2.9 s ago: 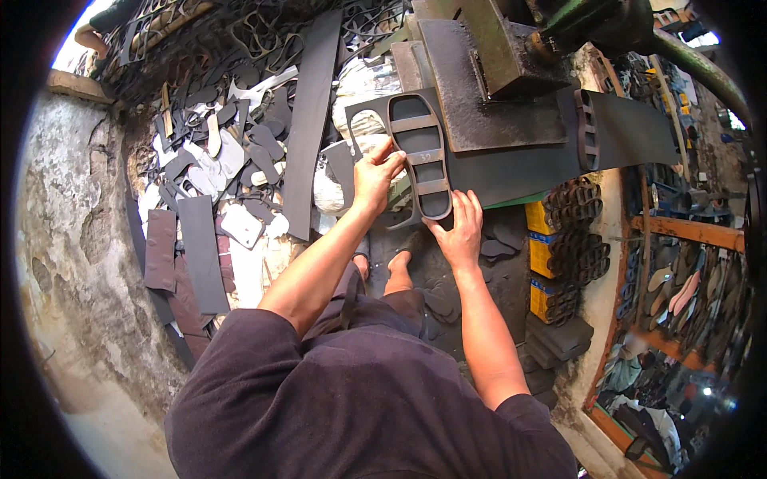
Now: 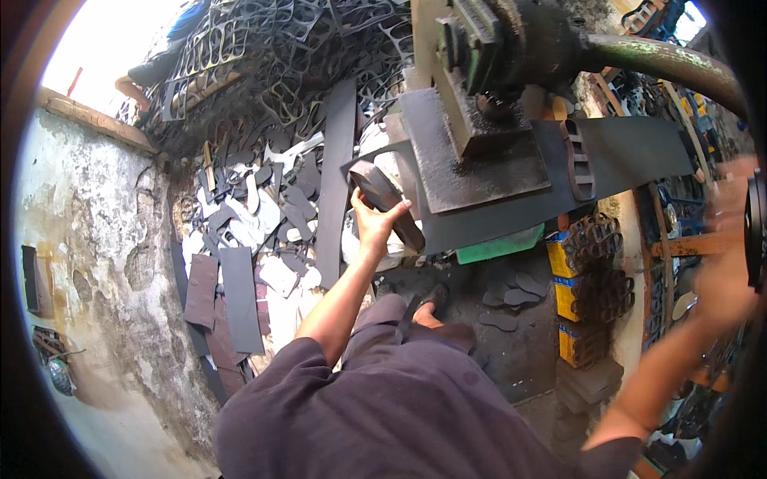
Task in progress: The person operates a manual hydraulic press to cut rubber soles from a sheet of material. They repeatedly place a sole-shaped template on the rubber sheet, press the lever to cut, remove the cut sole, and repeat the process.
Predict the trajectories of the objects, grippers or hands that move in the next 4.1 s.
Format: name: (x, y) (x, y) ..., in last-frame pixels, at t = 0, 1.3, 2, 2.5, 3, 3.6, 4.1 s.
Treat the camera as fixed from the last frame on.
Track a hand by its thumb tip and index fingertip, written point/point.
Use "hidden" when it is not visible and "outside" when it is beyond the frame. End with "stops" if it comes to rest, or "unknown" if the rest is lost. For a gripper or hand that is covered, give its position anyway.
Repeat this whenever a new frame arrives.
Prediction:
sole-shaped metal cutting die: (387, 206) (431, 258) (607, 161) (587, 164) stops
sole-shaped metal cutting die: (578, 159) (578, 159) (578, 159) (543, 203) (420, 209) (424, 213) (477, 219)
long black rubber sheet: (527, 210) (527, 210) (541, 193) (496, 228) (500, 229) (501, 220) (568, 174)
left hand: (402, 207)/(356, 192) (429, 283)/(426, 224) (418, 205)/(416, 197) (401, 224)/(399, 221) (404, 223)/(409, 220) (409, 221)/(412, 215) (408, 193)/(419, 191)
right hand: (583, 211)/(595, 169) (487, 339)/(486, 337) (596, 177)/(620, 176) (507, 255)/(538, 225) (408, 254)/(426, 225) (447, 252)/(463, 227) (499, 228)/(519, 208)

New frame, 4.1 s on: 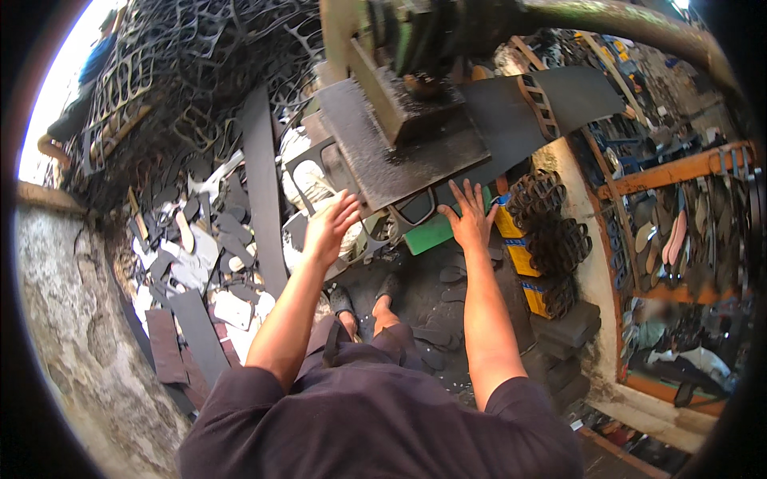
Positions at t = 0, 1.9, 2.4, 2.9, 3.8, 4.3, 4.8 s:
sole-shaped metal cutting die: (412, 206) hidden (315, 220) (171, 308) (403, 269) (447, 214) (512, 106)
long black rubber sheet: (494, 138) (502, 107) (479, 150) (479, 150) (479, 150) (479, 150) (465, 140)
green metal press lever: (641, 24) hidden (624, 22) stops
black cut rubber sole: hidden hidden (317, 223) (164, 283) (424, 327) hidden hidden
left hand: (335, 199)/(345, 193) (377, 211)/(377, 196) (341, 188)/(314, 188) (189, 312)/(152, 227) (392, 291)/(411, 250) (456, 235)/(415, 193) (373, 243)/(361, 231)

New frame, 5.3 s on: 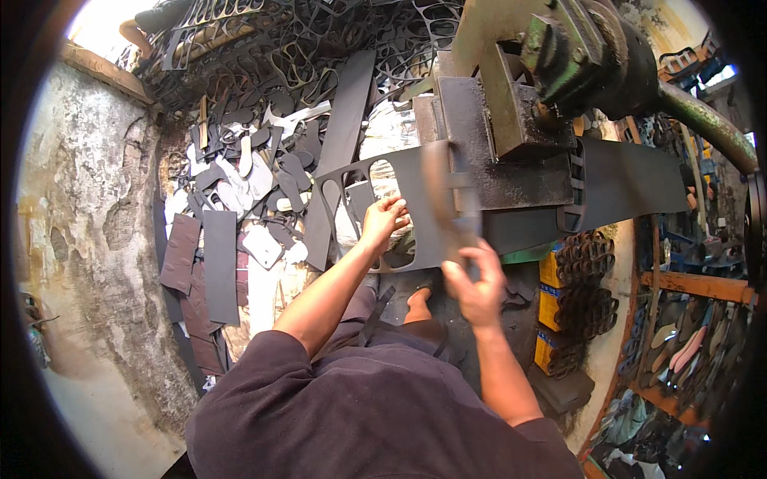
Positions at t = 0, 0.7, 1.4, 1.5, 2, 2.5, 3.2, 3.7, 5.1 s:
sole-shaped metal cutting die: (451, 204) (430, 205) (493, 220) (496, 217) hidden hidden hidden (386, 185) (588, 186)
sole-shaped metal cutting die: (575, 186) (575, 186) (575, 186) (575, 186) (575, 186) (575, 186) (575, 186) (575, 186) (457, 222)
long black rubber sheet: (509, 228) (502, 229) (568, 205) (573, 201) (601, 173) (601, 173) (599, 165) (572, 225) (514, 232)
green metal press lever: (712, 126) (712, 126) (712, 126) (712, 126) (712, 126) (688, 205) (710, 170) (724, 138) (724, 138)
left hand: (402, 203)/(401, 197) (414, 201)/(407, 187) (432, 177)/(427, 166) (417, 179)/(409, 167) (608, 130)/(596, 68) (715, 316)/(705, 296) (422, 222)/(427, 208) (396, 182)/(364, 161) (415, 213)/(412, 210)
right hand: (452, 264)/(467, 253) (435, 268)/(458, 241) (494, 242)/(519, 219) (497, 234)/(522, 214) (562, 222)/(568, 217) (698, 337)/(699, 349) unknown

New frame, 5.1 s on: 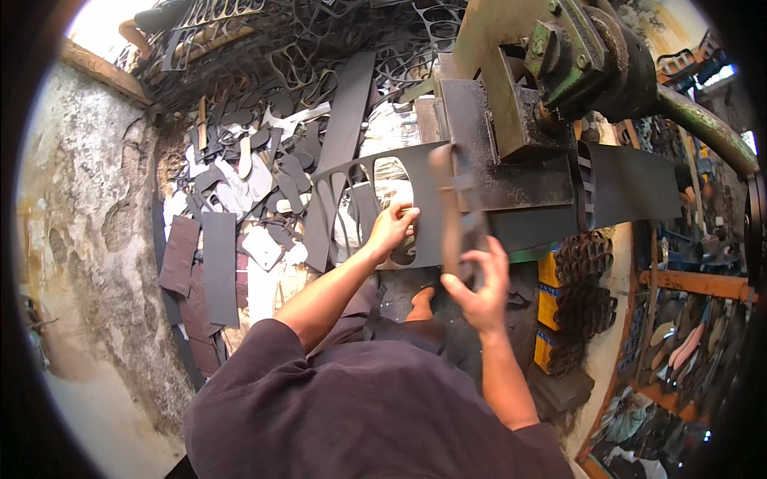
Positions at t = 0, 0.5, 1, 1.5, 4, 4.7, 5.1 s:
sole-shaped metal cutting die: (584, 186) (584, 186) (584, 186) (584, 186) (584, 186) (584, 186) (590, 163)
sole-shaped metal cutting die: (459, 216) (437, 194) (435, 192) (478, 220) (392, 181) (605, 192) (601, 180)
long black rubber sheet: (515, 225) (499, 227) (506, 226) (563, 208) (577, 217) (560, 203) (542, 215)
left hand: (417, 209)/(413, 206) (420, 208)/(422, 204) (424, 210)/(422, 201) (405, 183)/(393, 174) (403, 177)/(371, 166) (445, 217)/(426, 196) (440, 209)/(428, 199)
right hand: (447, 280)/(467, 260) (421, 238)/(443, 224) (426, 236)/(446, 220) (503, 231)/(521, 214) (627, 277)/(635, 252) (589, 210)/(616, 214) (570, 185)/(583, 180)

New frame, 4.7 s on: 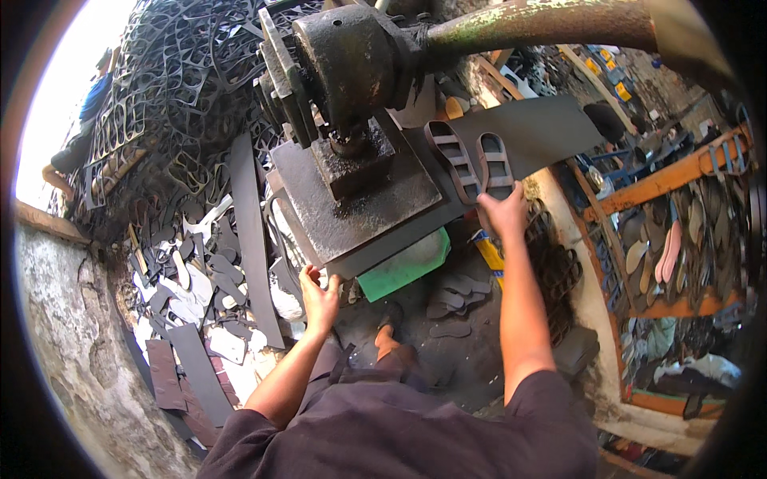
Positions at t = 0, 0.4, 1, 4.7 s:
sole-shaped metal cutting die: (452, 162) (456, 151) (304, 256) (273, 262)
sole-shaped metal cutting die: (495, 166) (472, 160) stops
long black rubber sheet: (434, 210) (426, 227) (386, 257) (417, 229)
left hand: (334, 272)/(311, 260) (333, 265)/(320, 259) (307, 262)/(311, 254) (274, 259)/(248, 244)
right hand: (479, 196)/(515, 182) (454, 180)/(469, 167) (324, 291)/(333, 279) (480, 246)/(506, 225)

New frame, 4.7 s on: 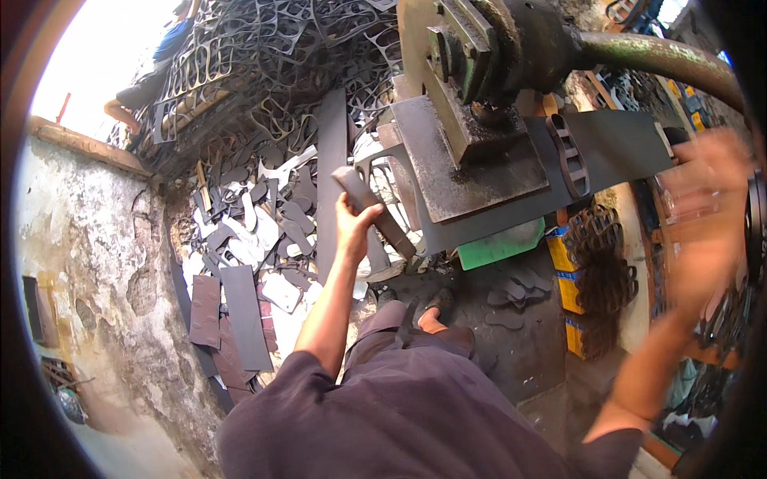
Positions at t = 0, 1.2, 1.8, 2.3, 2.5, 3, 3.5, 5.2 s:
sole-shaped metal cutting die: (374, 213) (454, 247) (571, 146) (550, 207) stops
sole-shaped metal cutting die: (568, 156) (568, 156) (568, 156) (522, 205) (413, 220) (417, 214) (461, 234) hidden
long black rubber sheet: (515, 213) (515, 213) (527, 209) (483, 234) (494, 228) (494, 231) (527, 215) (560, 151)
green metal press lever: (671, 60) (671, 60) (671, 60) (671, 60) (671, 60) (671, 60) (671, 60) (569, 172)
left hand: (379, 210)/(350, 191) (478, 270)/(443, 221) (441, 227)/(415, 216) (410, 236)/(403, 231) (407, 228)/(411, 224) (406, 228)/(412, 223) (436, 212)/(436, 205) (566, 269)/(587, 257)
right hand: (624, 226)/(637, 216) (463, 303)/(492, 289) (568, 170)/(579, 173) (502, 269)/(523, 242) (415, 269)/(437, 247) (413, 259)/(432, 240) (481, 258)/(490, 231) (552, 267)/(585, 267)

